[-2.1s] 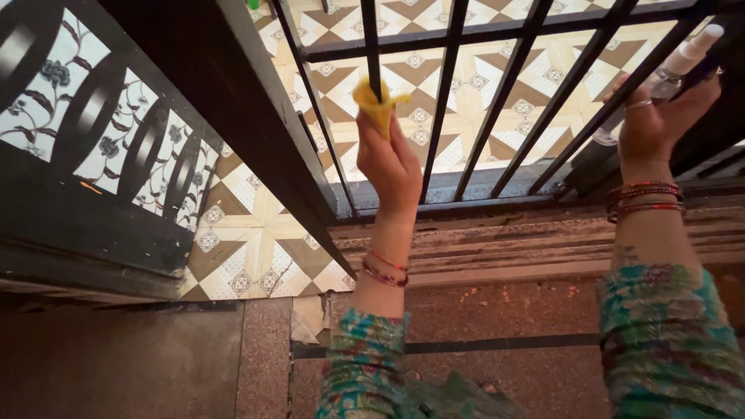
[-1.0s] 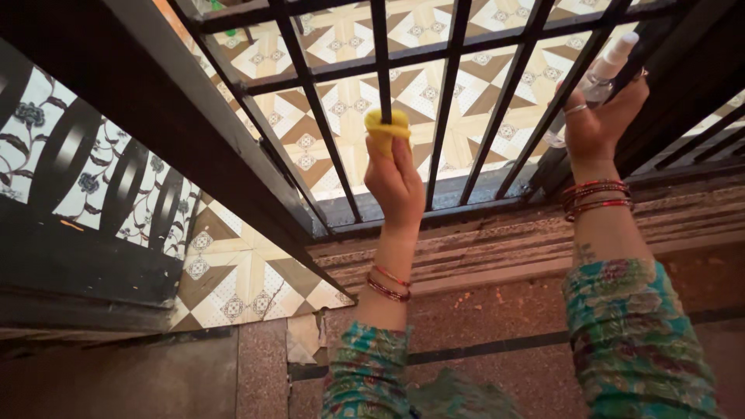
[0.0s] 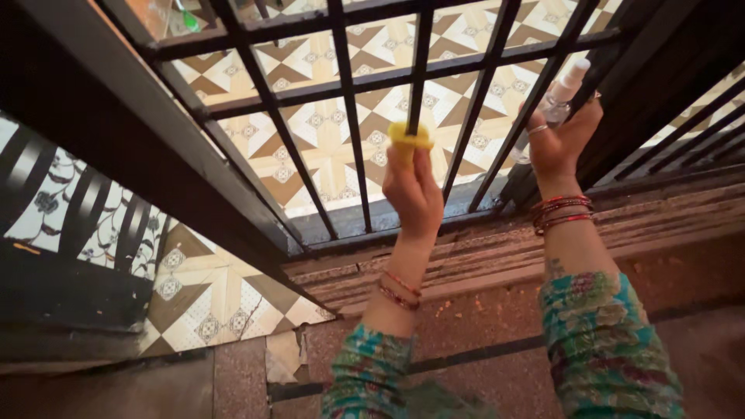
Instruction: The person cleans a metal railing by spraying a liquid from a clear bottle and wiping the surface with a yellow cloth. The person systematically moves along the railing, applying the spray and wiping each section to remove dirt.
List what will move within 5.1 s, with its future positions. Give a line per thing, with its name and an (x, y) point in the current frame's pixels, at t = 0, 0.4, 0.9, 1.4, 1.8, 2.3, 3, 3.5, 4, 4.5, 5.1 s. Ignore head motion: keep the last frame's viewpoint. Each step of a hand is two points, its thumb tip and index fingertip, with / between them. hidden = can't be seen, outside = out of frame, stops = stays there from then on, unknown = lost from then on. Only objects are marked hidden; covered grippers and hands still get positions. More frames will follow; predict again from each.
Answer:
yellow cloth: (409, 140) (396, 211) (470, 114) (445, 187) (356, 228) (250, 185) (296, 222) (373, 184) (394, 184) (417, 185) (427, 152)
clear spray bottle: (555, 107) (559, 103) (554, 106) (555, 100) (566, 105) (574, 106) (562, 102) (595, 128) (457, 192) (379, 183) (261, 154)
left hand: (419, 146)/(418, 139) (412, 218)/(405, 206) (480, 125)/(475, 120) (453, 193)/(441, 189) (370, 234)/(355, 219) (277, 163)/(269, 147) (312, 224)/(291, 217) (380, 198)/(360, 196) (461, 242)/(460, 188) (389, 199)/(386, 166) (291, 154)/(242, 130)
right hand: (530, 102)/(553, 84) (533, 98)/(556, 84) (529, 105)/(552, 89) (532, 98)/(553, 84) (542, 106)/(580, 82) (546, 101)/(578, 87) (547, 106)/(602, 58) (575, 117)/(630, 66) (451, 183)/(456, 155) (437, 169)/(436, 159) (431, 154)/(433, 151)

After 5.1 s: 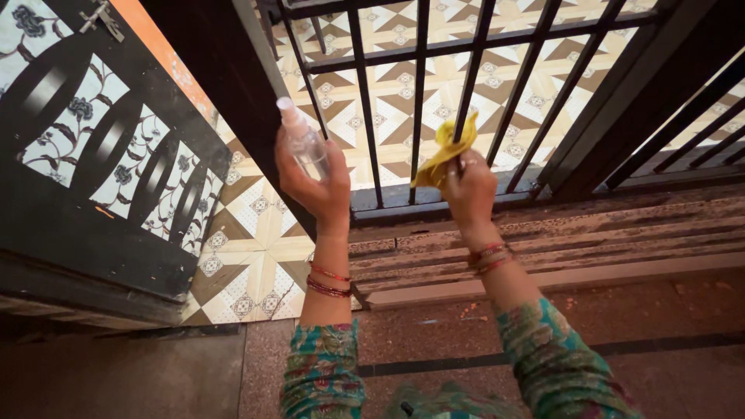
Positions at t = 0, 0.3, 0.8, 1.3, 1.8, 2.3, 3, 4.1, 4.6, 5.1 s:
yellow cloth: (446, 155) (442, 152) (395, 157) (398, 157) (387, 155) (426, 102) (404, 199) (443, 202) (497, 112) (476, 196)
clear spray bottle: (305, 143) (319, 132) (324, 137) (327, 132) (333, 131) (338, 128) (344, 129) stops
left hand: (328, 144)/(292, 123) (344, 141)/(310, 109) (348, 141)/(323, 117) (348, 138)/(331, 111) (356, 129)/(340, 109) (361, 131)/(336, 113) (363, 132)/(338, 117) (365, 133)/(334, 110) stops
right hand: (450, 156)/(451, 153) (438, 161)/(447, 160) (402, 154)/(403, 148) (395, 168)/(389, 152) (378, 177)/(372, 167) (426, 139)/(414, 116) (410, 210)/(406, 204) (458, 207)/(443, 197) (499, 131)/(498, 111) (487, 212)/(478, 199)

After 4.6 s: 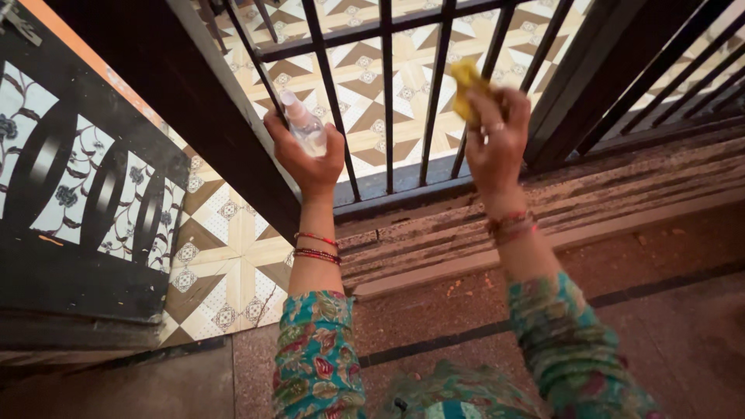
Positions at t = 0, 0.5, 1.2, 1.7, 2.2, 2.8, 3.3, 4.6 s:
yellow cloth: (468, 88) (455, 177) (517, 108) (526, 149) (560, 112) (503, 186) (384, 199) (571, 121)
left hand: (328, 121)/(291, 102) (330, 123)/(289, 101) (334, 127)/(290, 101) (333, 126)/(285, 99) (334, 126)/(296, 102) (338, 129)/(293, 103) (334, 131)/(292, 109) (326, 127)/(268, 104)
right hand: (472, 109)/(469, 87) (467, 192)/(457, 179) (516, 128)/(513, 106) (540, 161)/(526, 148) (557, 121)/(562, 98) (502, 198)/(504, 177) (359, 230)/(367, 206) (585, 125)/(582, 104)

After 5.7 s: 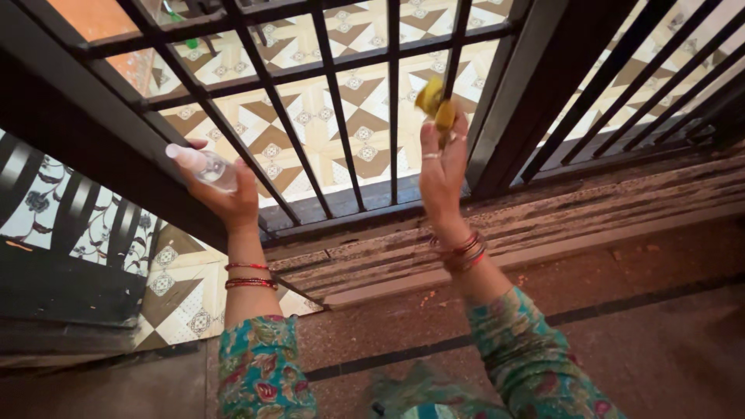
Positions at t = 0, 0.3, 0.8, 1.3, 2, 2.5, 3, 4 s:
yellow cloth: (435, 102) (428, 141) (419, 177) (390, 141) (341, 173) (350, 192) (333, 120) (272, 169)
clear spray bottle: (208, 169) (216, 169) (224, 163) (228, 168) stops
left hand: (242, 164)/(187, 144) (248, 162)/(202, 141) (254, 159)/(214, 138) (253, 160)/(218, 142) (249, 161)/(214, 144) (248, 163)/(204, 143) (246, 165)/(201, 144) (252, 170)/(214, 148)
right hand: (431, 127)/(444, 98) (438, 142)/(443, 120) (417, 192)/(418, 176) (400, 141)/(395, 131) (352, 170)/(351, 147) (362, 186)/(354, 180) (352, 134)/(345, 121) (289, 194)/(268, 164)

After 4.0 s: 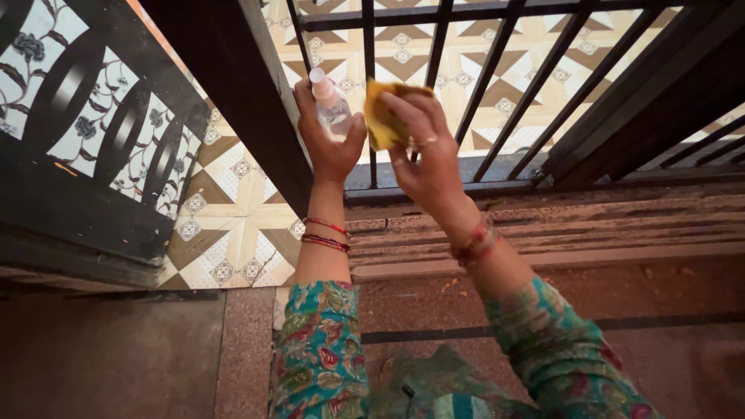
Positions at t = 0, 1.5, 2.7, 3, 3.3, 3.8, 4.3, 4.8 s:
yellow cloth: (390, 112) (366, 193) (560, 206) (692, 82) (664, 81) (551, 183) (584, 107) (530, 159)
left hand: (359, 112)/(325, 79) (353, 116)/(309, 89) (355, 114)/(310, 78) (355, 113)/(312, 82) (358, 114)/(316, 84) (357, 116)/(319, 86) (358, 115)/(318, 85) (362, 114)/(326, 84)
right hand: (397, 143)/(392, 104) (361, 212)/(349, 188) (571, 202)/(572, 196) (670, 100)/(693, 71) (641, 84)/(677, 60) (556, 180)/(555, 166) (570, 130)/(583, 111) (524, 169)/(532, 166)

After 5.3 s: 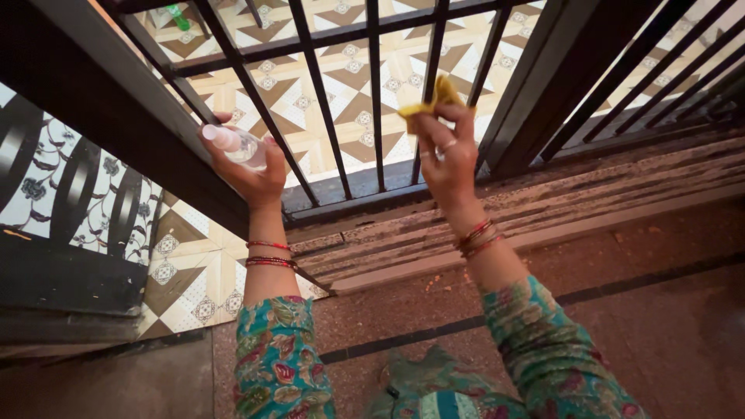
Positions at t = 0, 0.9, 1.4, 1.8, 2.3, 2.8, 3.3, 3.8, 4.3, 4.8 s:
yellow cloth: (431, 106) (383, 94) (385, 182) (330, 102) (342, 195) (294, 145) (341, 210) (314, 198) (454, 161) (523, 148)
clear spray bottle: (241, 148) (248, 147) (249, 148) (247, 149) (249, 147) (247, 149) (245, 152) (250, 145) stops
left hand: (268, 139)/(226, 116) (276, 140)/(236, 118) (275, 140)/(236, 117) (273, 143)/(233, 119) (274, 144)/(236, 120) (272, 146)/(230, 119) (268, 145)/(224, 121) (280, 141)/(230, 116) (288, 132)/(227, 111) (284, 134)/(209, 128)
right hand: (417, 125)/(415, 111) (375, 121)/(369, 98) (381, 201)/(375, 192) (339, 129)/(327, 105) (344, 208)/(336, 196) (295, 176)/(279, 156) (350, 227)/(341, 209) (317, 229)/(304, 210) (461, 198)/(450, 172) (525, 147)/(533, 141)

